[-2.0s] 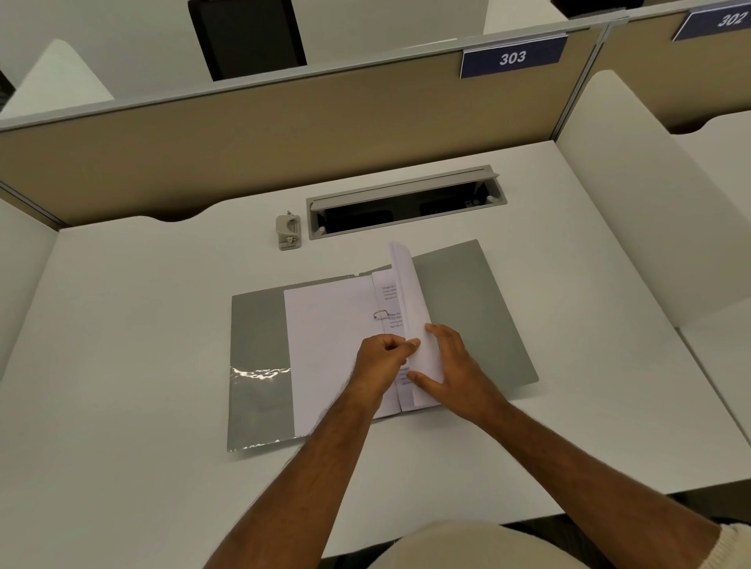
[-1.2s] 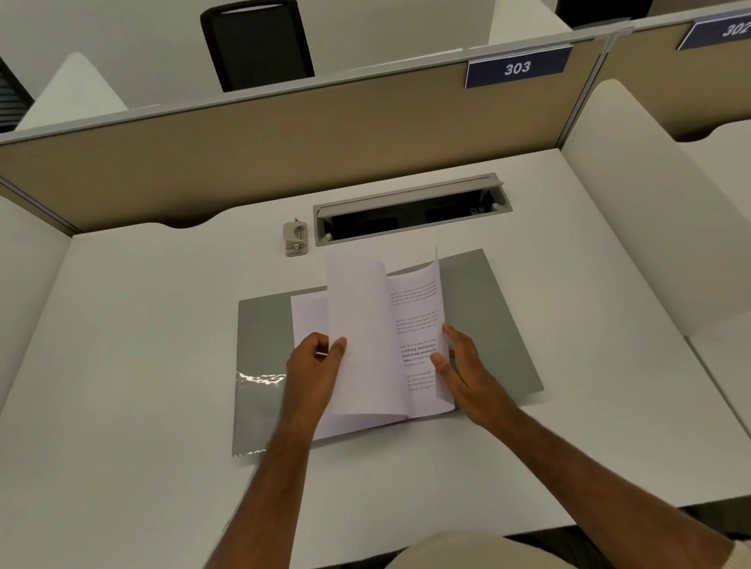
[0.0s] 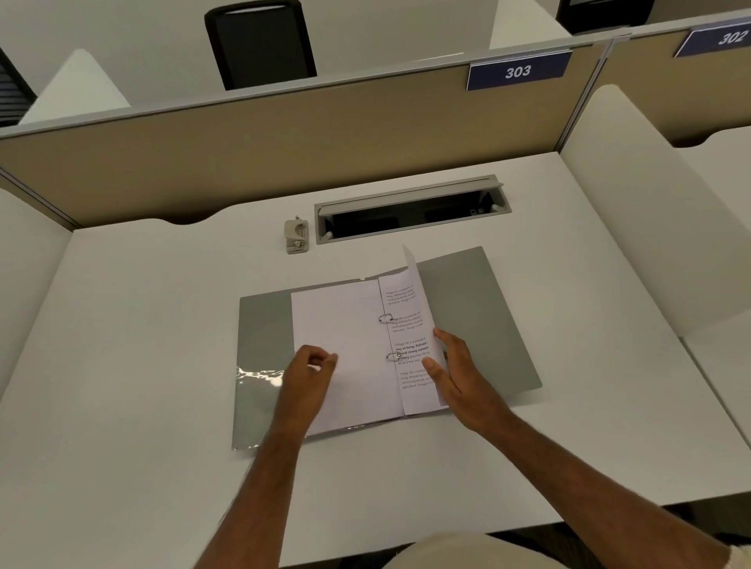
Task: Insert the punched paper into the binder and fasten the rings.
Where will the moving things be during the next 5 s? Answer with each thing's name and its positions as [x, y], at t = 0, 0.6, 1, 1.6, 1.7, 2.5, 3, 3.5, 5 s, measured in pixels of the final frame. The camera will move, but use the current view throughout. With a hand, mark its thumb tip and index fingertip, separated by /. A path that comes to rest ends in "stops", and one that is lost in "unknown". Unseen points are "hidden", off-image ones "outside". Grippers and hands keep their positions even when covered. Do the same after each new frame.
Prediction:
stack of punched white printed pages: [366, 350] [364, 343] [356, 348] [344, 356] [346, 356] [352, 355] [363, 352] [380, 341] [442, 336]
left hand: [339, 354]/[333, 359] [385, 333]/[382, 345] [330, 336]/[329, 350] [298, 359]/[294, 368] [301, 360]/[289, 361] [338, 354]/[305, 357] [353, 342]/[338, 342] [380, 327]/[371, 324] [394, 335]/[386, 331]
right hand: [425, 359]/[432, 334] [401, 378]/[411, 342] [413, 360]/[421, 333] [397, 370]/[404, 339] [392, 367]/[398, 338] [385, 364]/[395, 331] [388, 367]/[396, 334] [399, 345]/[399, 337] [482, 311]/[465, 325]

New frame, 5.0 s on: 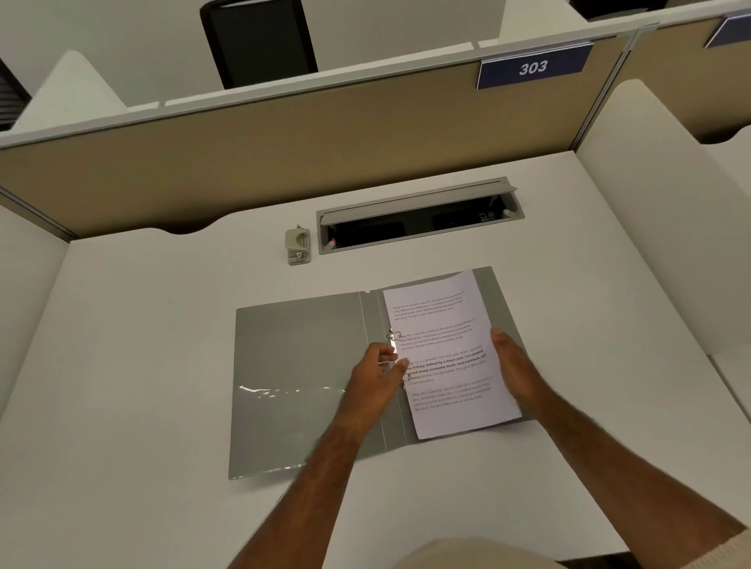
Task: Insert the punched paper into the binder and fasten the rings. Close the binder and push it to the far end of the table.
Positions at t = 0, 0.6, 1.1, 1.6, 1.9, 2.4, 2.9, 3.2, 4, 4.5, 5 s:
grey ring binder: [378, 370] [385, 374] [384, 374] [377, 379] [384, 376] [410, 356] [414, 355] [415, 356] [438, 306] [515, 270] [560, 278]
stack of punched white printed pages: [452, 353] [451, 353] [452, 351] [444, 354] [428, 357] hidden hidden hidden hidden hidden hidden
left hand: [401, 358]/[393, 353] [275, 387]/[252, 377] [259, 393]/[230, 392] [238, 353]/[228, 348] [273, 328]/[284, 315] [410, 386]/[400, 358] [382, 385]/[349, 378] [374, 384]/[351, 383] [396, 342]/[375, 332] [467, 304]/[442, 295] [514, 312]/[488, 306]
right hand: [495, 331]/[477, 344] [528, 340]/[532, 354] [510, 359]/[527, 353] [500, 360]/[516, 349] [487, 361]/[500, 350] [500, 347]/[472, 358] [470, 363]/[473, 360] [470, 372]/[476, 365] [502, 322]/[504, 314] [574, 294]/[577, 281] [612, 299]/[613, 290]

